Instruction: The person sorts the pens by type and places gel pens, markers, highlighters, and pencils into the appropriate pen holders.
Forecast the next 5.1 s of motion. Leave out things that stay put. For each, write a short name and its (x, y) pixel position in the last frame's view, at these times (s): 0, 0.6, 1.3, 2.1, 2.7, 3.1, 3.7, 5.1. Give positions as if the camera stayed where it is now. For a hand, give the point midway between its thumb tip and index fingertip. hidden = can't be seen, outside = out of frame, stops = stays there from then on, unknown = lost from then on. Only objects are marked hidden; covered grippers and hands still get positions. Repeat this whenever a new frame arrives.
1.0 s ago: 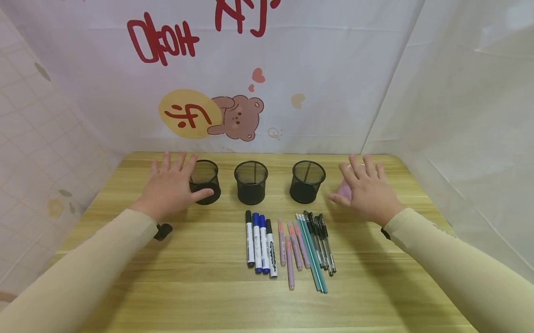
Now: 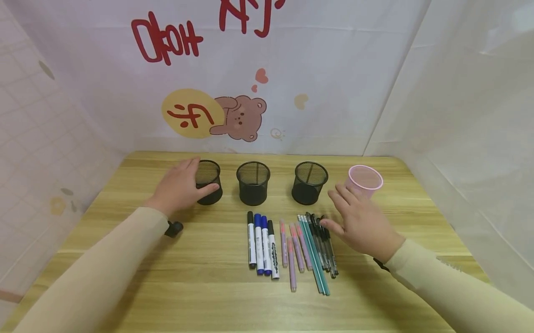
black gel pen with clear barrel: (330, 245) (330, 245) (330, 245) (333, 246) (337, 248) (339, 244) (335, 233) (299, 207)
right hand: (326, 208) (331, 215) (326, 222) (328, 224) (328, 224) (330, 221) (328, 210) (302, 189)

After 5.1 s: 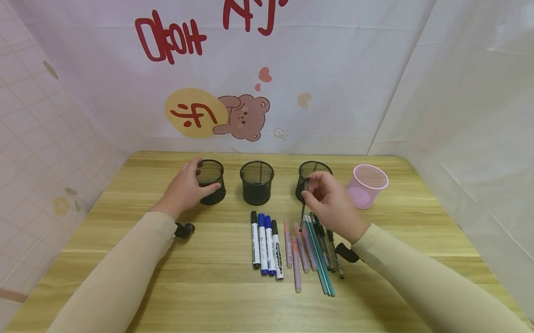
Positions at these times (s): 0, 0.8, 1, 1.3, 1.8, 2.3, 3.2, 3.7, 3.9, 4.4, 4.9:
black gel pen with clear barrel: (304, 206) (265, 193) (255, 190) (243, 182) (221, 173) (215, 178) stops
right hand: (307, 188) (270, 185) (261, 182) (249, 175) (230, 165) (222, 172) (222, 180) (242, 179) (257, 179) (295, 192) (327, 214)

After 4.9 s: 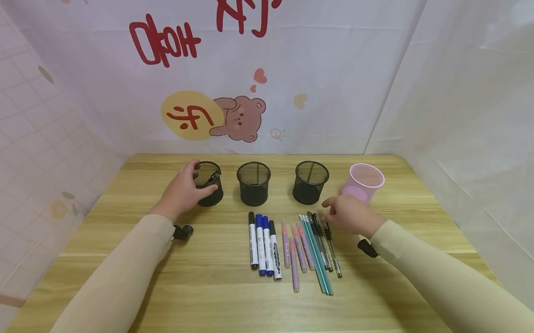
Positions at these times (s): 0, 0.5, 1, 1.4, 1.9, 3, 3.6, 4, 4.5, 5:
black gel pen with clear barrel: (333, 248) (333, 247) (340, 248) (340, 246) (337, 241) (318, 223) (298, 208) (285, 205) (265, 194) (245, 178)
right hand: (324, 213) (325, 226) (326, 229) (326, 227) (324, 220) (312, 203) (297, 194) (284, 184) (268, 174) (253, 161)

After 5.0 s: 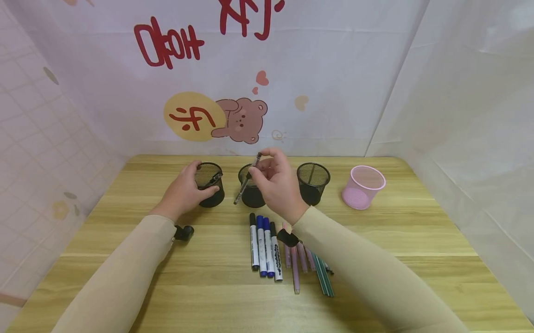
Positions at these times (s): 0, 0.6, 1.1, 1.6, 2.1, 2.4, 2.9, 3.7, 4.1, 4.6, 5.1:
black gel pen with clear barrel: (247, 179) (226, 167) (220, 171) (216, 176) stops
right hand: (255, 162) (239, 152) (228, 158) (224, 165) (222, 171) (222, 173) (226, 175) (273, 175) (296, 192) (315, 216) (317, 223)

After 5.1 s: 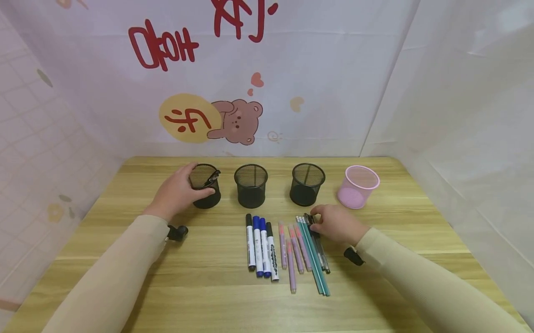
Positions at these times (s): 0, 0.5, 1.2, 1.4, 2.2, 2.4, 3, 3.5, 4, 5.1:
black gel pen with clear barrel: (320, 245) (326, 244) (328, 245) (329, 245) (327, 236) (324, 231) (316, 220) (307, 215) (297, 207) (267, 189)
right hand: (312, 223) (315, 223) (318, 224) (318, 224) (315, 216) (314, 211) (311, 201) (304, 195) (296, 189) (268, 176)

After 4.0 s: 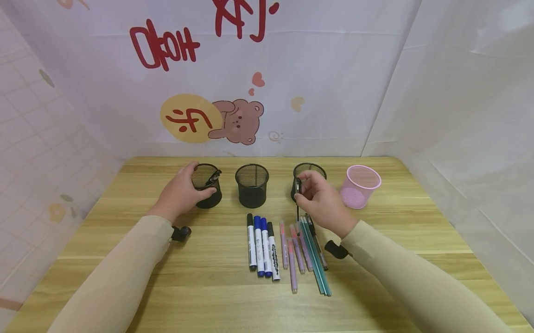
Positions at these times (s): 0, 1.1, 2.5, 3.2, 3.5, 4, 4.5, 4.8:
black gel pen with clear barrel: (298, 207) (268, 188) (219, 169) (215, 172) (213, 174) stops
right hand: (297, 189) (269, 175) (226, 158) (218, 163) (217, 168) (217, 175) (217, 176) (222, 175)

